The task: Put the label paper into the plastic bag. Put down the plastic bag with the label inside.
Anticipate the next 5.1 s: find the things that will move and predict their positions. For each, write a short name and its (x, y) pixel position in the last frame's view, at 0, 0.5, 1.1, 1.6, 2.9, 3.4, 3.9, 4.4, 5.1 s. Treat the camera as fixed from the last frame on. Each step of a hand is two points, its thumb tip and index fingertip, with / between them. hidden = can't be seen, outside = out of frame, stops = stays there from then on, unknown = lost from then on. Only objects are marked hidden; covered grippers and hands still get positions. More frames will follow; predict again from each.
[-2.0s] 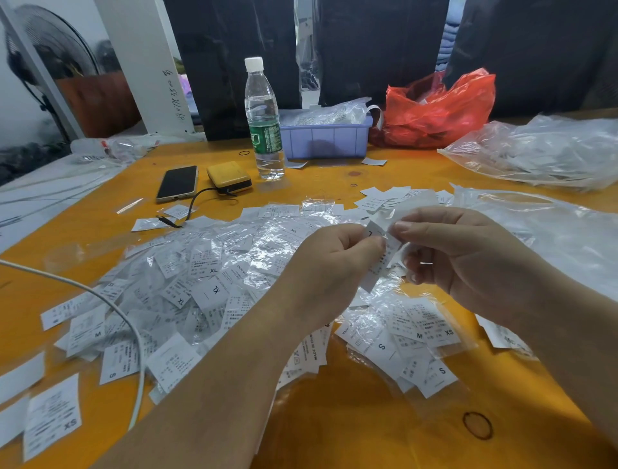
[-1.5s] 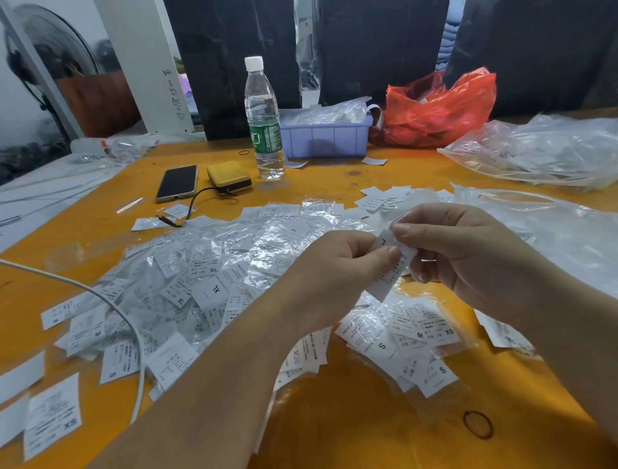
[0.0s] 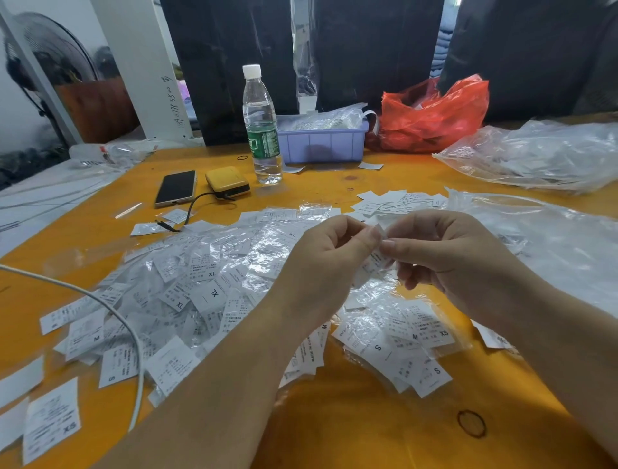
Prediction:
white size label: (371, 254) (381, 232) (394, 249) (389, 241) hidden hidden hidden hidden hidden
small clear plastic bag: (381, 242) (388, 233) (396, 251) (393, 243) hidden hidden hidden hidden hidden
white M size label: hidden hidden hidden hidden hidden (380, 250) (372, 256) (374, 260) (391, 271)
left hand: (378, 228)/(384, 246) (362, 234)/(368, 250) (364, 238)/(386, 247) (357, 235)/(385, 238) (320, 254)/(330, 249) (346, 255)/(353, 248) (373, 254)/(378, 259) (369, 251)/(380, 263) (390, 265)/(399, 277)
right hand: (382, 252)/(376, 250) (386, 238)/(387, 238) (380, 246)/(375, 251) (383, 244)/(382, 243) (376, 274)/(369, 238) (396, 242)/(381, 228) (393, 241)/(385, 239) (422, 235)/(403, 228) (478, 275)/(470, 280)

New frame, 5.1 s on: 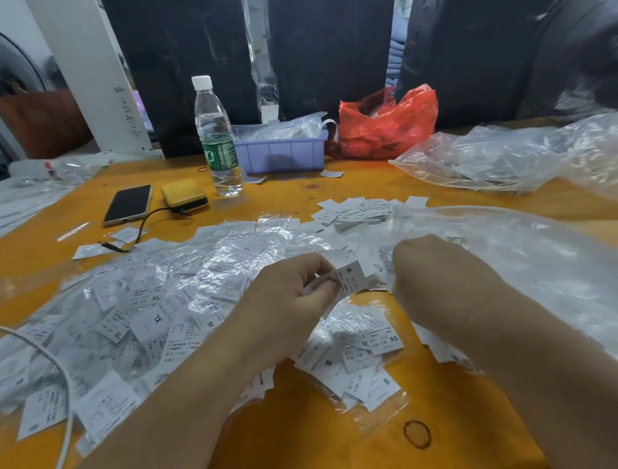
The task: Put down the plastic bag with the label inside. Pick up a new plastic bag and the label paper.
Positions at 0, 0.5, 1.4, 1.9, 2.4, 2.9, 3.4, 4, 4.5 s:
white M size label: (338, 282) (340, 283) (340, 282) (309, 276) (298, 273) hidden hidden (312, 255) (317, 260)
small clear plastic bag: hidden hidden (387, 241) (326, 259) (324, 253) (327, 253) (332, 239) (351, 235) (357, 231)
left hand: (338, 276)/(346, 288) (337, 279)/(345, 289) (341, 277)/(346, 290) (325, 273)/(327, 280) (292, 228)/(327, 272) (323, 261)/(320, 270) (299, 244)/(304, 236) (310, 255)/(322, 251) (314, 257)/(327, 261)
right hand: (424, 280)/(415, 287) (408, 284)/(394, 263) (406, 255)/(377, 221) (354, 254)/(346, 204) (344, 243)/(346, 209) (324, 271)/(322, 245) (342, 240)/(355, 244) (350, 233)/(348, 212) (357, 220)/(349, 209)

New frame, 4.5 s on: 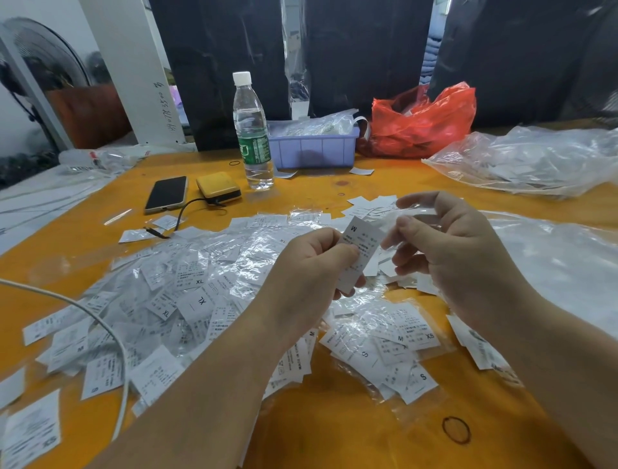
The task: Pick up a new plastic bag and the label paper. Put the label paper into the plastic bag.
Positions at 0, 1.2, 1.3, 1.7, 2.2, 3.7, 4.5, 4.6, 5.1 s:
white M size label: (357, 253) (362, 258) (362, 260) (362, 262) (360, 256) (351, 245) (356, 250) (359, 252) (364, 265)
small clear plastic bag: (399, 227) (395, 226) (394, 227) (389, 229) (378, 234) (386, 232) (384, 232) (384, 232) (379, 239)
left hand: (355, 250)/(368, 255) (356, 250)/(368, 262) (355, 244)/(369, 264) (358, 243)/(371, 265) (359, 241)/(366, 265) (346, 227)/(356, 248) (349, 236)/(356, 257) (353, 238)/(358, 261) (360, 246)/(362, 269)
right hand: (399, 216)/(392, 205) (385, 230)/(390, 205) (385, 232)/(386, 206) (378, 242)/(381, 214) (365, 249)/(357, 258) (374, 239)/(375, 258) (373, 245)/(372, 251) (374, 243)/(370, 250) (370, 251)/(369, 264)

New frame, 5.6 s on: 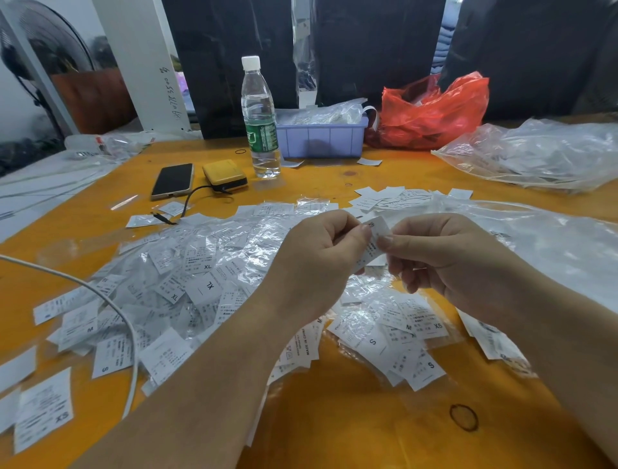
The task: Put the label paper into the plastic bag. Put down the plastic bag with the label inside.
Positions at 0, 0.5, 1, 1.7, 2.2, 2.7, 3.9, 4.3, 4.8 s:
white M size label: (371, 243) (371, 241) (373, 246) (380, 233) (382, 236) (396, 242) (394, 303) (375, 342) (375, 342)
small clear plastic bag: (384, 232) (382, 232) (378, 239) (386, 234) (386, 238) (396, 242) (391, 296) (376, 332) (376, 332)
left hand: (367, 227)/(373, 247) (363, 222)/(382, 232) (379, 229)/(370, 248) (370, 237)/(369, 236) (371, 234)/(370, 225) (361, 233)/(366, 233) (369, 263)/(393, 260) (382, 285)/(396, 277) (359, 271)/(379, 269)
right hand: (376, 246)/(381, 261) (378, 245)/(377, 258) (381, 242)/(375, 249) (379, 252)/(360, 244) (381, 242)/(375, 250) (383, 240)/(374, 247) (379, 270)/(372, 267) (400, 265)/(375, 258) (389, 268)/(383, 277)

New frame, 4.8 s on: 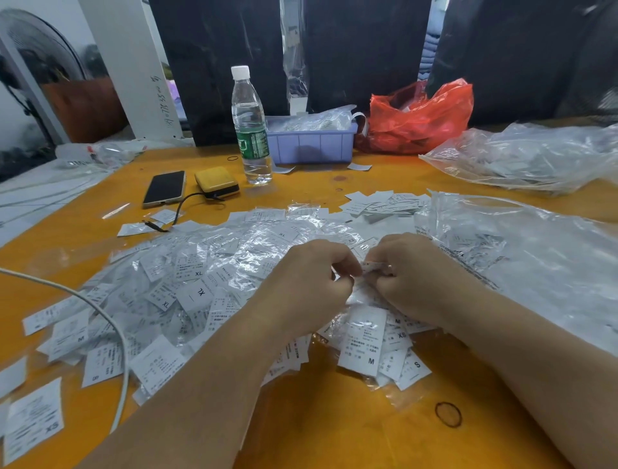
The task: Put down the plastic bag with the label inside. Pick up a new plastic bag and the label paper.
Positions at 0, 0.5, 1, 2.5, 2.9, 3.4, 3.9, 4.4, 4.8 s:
white XS size label: (375, 268) (384, 244) (382, 244) (384, 261) hidden hidden hidden hidden hidden
white XS size label: hidden (355, 265) (357, 285) stops
small clear plastic bag: hidden hidden hidden hidden (429, 235) (406, 251) (385, 259) (381, 250) (380, 238)
left hand: (347, 274)/(366, 272) (352, 250)/(353, 264) (352, 241)/(357, 249) (402, 256)/(372, 281) (399, 257)/(366, 276) (380, 256)/(396, 259) (366, 253)/(377, 265) (345, 234)/(356, 245) (355, 242)/(363, 254)
right hand: (377, 271)/(372, 280) (353, 262)/(370, 268) (362, 247)/(362, 225) (477, 286)/(453, 260) (440, 244)/(416, 211) (398, 265)/(405, 217) (380, 276)/(378, 251) (428, 278)/(404, 276) (365, 256)/(372, 225)

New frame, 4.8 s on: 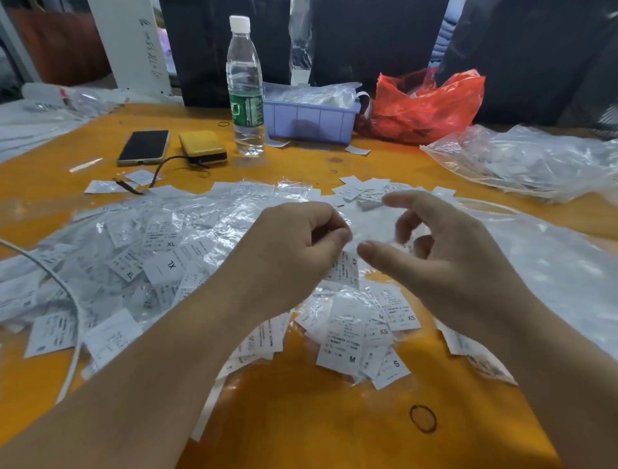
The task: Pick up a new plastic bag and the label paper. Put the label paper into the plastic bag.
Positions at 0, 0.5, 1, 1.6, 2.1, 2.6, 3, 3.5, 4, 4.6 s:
white XS size label: hidden hidden hidden hidden (327, 225) (333, 235) (340, 239) (347, 245) (351, 247) (330, 212)
small clear plastic bag: (375, 227) (367, 218) (380, 212) (385, 242) (402, 250) (397, 247) (399, 251) (396, 264) (394, 270) (409, 243)
left hand: (347, 229)/(354, 242) (340, 219)/(347, 232) (356, 233)/(368, 237) (365, 234)/(360, 245) (330, 185)/(345, 198) (344, 188)/(355, 212) (349, 194)/(358, 216) (355, 199)/(363, 226) (357, 201)/(362, 228) (326, 208)/(330, 210)
right hand: (357, 244)/(368, 212) (366, 224)/(372, 243) (396, 206)/(400, 230) (376, 235)/(368, 228) (379, 238)/(381, 255) (390, 231)/(386, 261) (400, 231)/(393, 263) (375, 254)/(376, 279) (366, 263)/(381, 274) (399, 217)/(409, 248)

